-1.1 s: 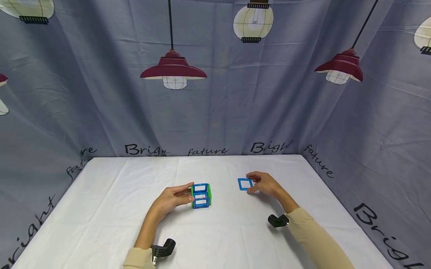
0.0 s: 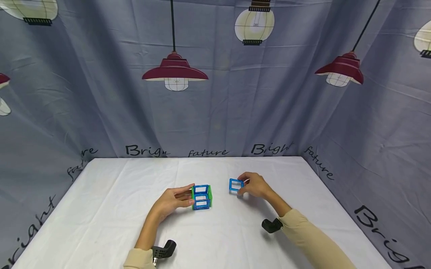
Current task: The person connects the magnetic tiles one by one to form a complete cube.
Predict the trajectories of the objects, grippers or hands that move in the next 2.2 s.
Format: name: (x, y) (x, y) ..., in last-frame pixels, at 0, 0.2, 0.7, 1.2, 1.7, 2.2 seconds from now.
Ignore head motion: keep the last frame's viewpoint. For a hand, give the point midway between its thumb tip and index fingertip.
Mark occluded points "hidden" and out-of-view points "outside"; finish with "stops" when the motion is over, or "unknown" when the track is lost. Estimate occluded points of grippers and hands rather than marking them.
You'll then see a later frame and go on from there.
blue square magnetic tile: (236, 185) (227, 182) (209, 188) (201, 191) stops
right hand: (243, 186) (234, 184) (215, 189) (208, 193) stops

